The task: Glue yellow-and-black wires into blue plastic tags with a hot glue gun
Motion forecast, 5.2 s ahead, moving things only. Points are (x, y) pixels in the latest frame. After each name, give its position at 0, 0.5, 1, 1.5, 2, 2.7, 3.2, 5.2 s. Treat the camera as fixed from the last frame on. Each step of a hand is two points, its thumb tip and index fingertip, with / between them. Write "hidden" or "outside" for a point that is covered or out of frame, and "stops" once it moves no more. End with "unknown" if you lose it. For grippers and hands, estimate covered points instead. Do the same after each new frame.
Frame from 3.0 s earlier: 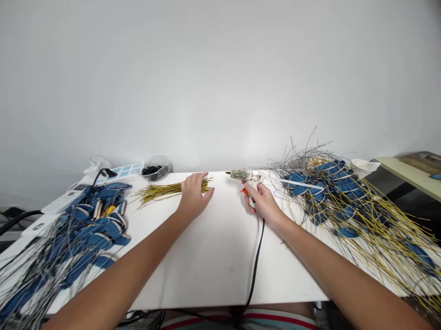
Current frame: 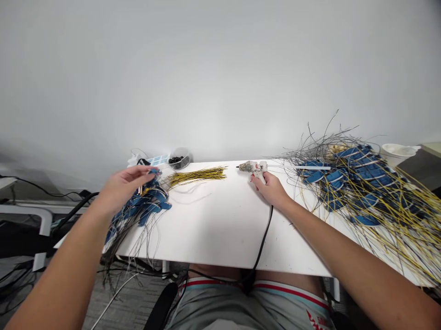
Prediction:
hot glue gun: (255, 168) (266, 161) (262, 163) (264, 162) (260, 164) (264, 165) (265, 165) (284, 157)
bundle of yellow-and-black wires: (197, 175) (197, 175) (197, 175) (198, 175) (199, 174) (220, 172) stops
blue plastic tag with gray wires: (153, 171) (234, 189) (239, 187) stops
left hand: (158, 175)/(157, 170) (240, 192)/(242, 185) (201, 184)/(202, 179) (210, 176)/(207, 174) (202, 177)/(208, 172) (208, 178)/(209, 177) (208, 170)/(207, 172) (217, 175)/(217, 173)
right hand: (252, 177)/(254, 180) (269, 172)/(262, 170) (259, 180)/(257, 169) (259, 177)/(258, 168) (258, 175)/(259, 171) (260, 173)/(261, 174) (260, 172)/(260, 175) (275, 164)/(276, 165)

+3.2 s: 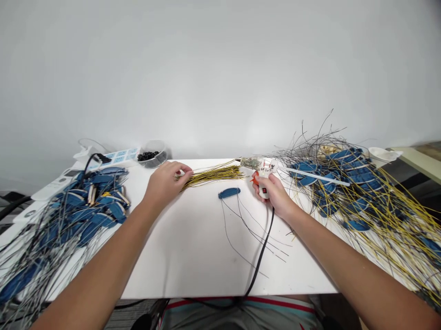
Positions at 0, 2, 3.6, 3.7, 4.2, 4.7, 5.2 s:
hot glue gun: (260, 168) (282, 159) (281, 159) (281, 158) (280, 160) (272, 160) (254, 167)
blue plastic tag with gray wires: (229, 192) (229, 192) (207, 199) (208, 200) (209, 202) (214, 197) (230, 200)
left hand: (191, 172)/(189, 174) (202, 178)/(203, 175) (208, 186)/(200, 190) (209, 190)/(203, 188) (210, 192)/(199, 193) (210, 187)/(206, 189) (226, 192)/(230, 191)
right hand: (255, 176)/(254, 178) (272, 167)/(272, 168) (270, 168)/(269, 167) (271, 168)/(270, 167) (270, 169)/(269, 168) (260, 172)/(262, 171) (250, 179)/(248, 177)

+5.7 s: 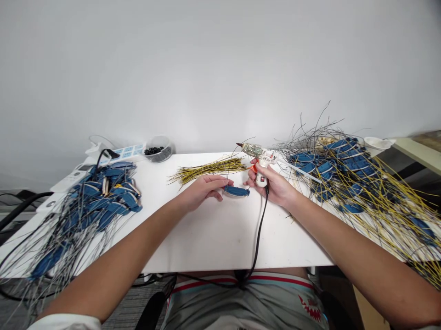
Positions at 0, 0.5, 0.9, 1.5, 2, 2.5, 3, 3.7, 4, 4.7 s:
hot glue gun: (258, 155) (258, 157) (259, 156) (256, 156) (257, 157) (259, 154) (261, 152) (274, 148) (250, 164) (253, 165)
blue plastic tag with gray wires: (236, 191) (241, 191) (251, 194) (251, 194) (251, 194) (251, 194) (242, 189) (230, 182) stops
single yellow-and-black wire: hidden hidden hidden hidden hidden (210, 183) (239, 191) (262, 198) (259, 196) (266, 204)
left hand: (228, 181)/(233, 184) (231, 185)/(233, 188) (200, 158)/(202, 179) (200, 171)/(203, 168) (195, 159)/(194, 159) (208, 169)/(200, 177) (270, 215)/(264, 218) (233, 186)/(230, 186) (232, 182)/(230, 182) (236, 185)/(232, 186)
right hand: (256, 165)/(253, 164) (255, 165)/(252, 165) (256, 162)/(253, 168) (256, 164)/(252, 171) (257, 164)/(252, 171) (257, 160)/(253, 168) (260, 160)/(255, 166) (265, 159)/(261, 153) (246, 174)/(244, 176) (243, 179)/(247, 178)

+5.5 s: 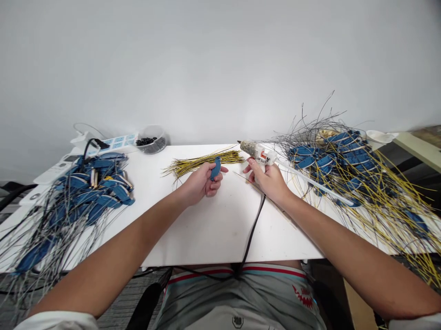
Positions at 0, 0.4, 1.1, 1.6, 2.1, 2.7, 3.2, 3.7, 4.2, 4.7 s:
hot glue gun: (257, 153) (245, 165) stops
single yellow-and-black wire: (254, 186) (255, 196) stops
right hand: (250, 160)/(247, 166) (242, 174)/(240, 182) (241, 173)/(243, 185) stops

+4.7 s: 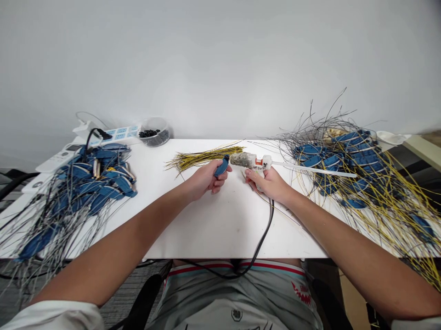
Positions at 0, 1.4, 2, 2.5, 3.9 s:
hot glue gun: (251, 162) (268, 157) stops
single yellow-and-black wire: (259, 194) (251, 191) (245, 186) (248, 190) (258, 195)
right hand: (245, 170)/(247, 181) (268, 156)/(276, 175) (241, 183)/(242, 184) (236, 180)/(241, 180) (235, 167)/(234, 177)

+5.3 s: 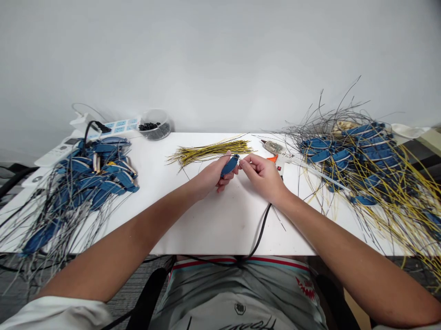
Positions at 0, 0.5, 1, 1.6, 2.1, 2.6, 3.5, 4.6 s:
hot glue gun: (278, 150) (278, 150) (278, 150) (278, 150) (278, 150) (277, 152) hidden (261, 162)
single yellow-and-black wire: (265, 191) (266, 193) (268, 194) (267, 193) (267, 194) (264, 183) stops
left hand: (234, 153)/(236, 173) (235, 153)/(235, 172) (239, 155)/(236, 173) (240, 156)/(236, 172) (239, 156)/(236, 174) (229, 149)/(231, 168) (225, 150)/(229, 167) (229, 147)/(233, 171)
right hand: (241, 162)/(241, 172) (240, 166)/(242, 174) (240, 164)/(244, 173) (241, 167)/(248, 175) (240, 167)/(253, 176) (270, 161)/(286, 176) unknown

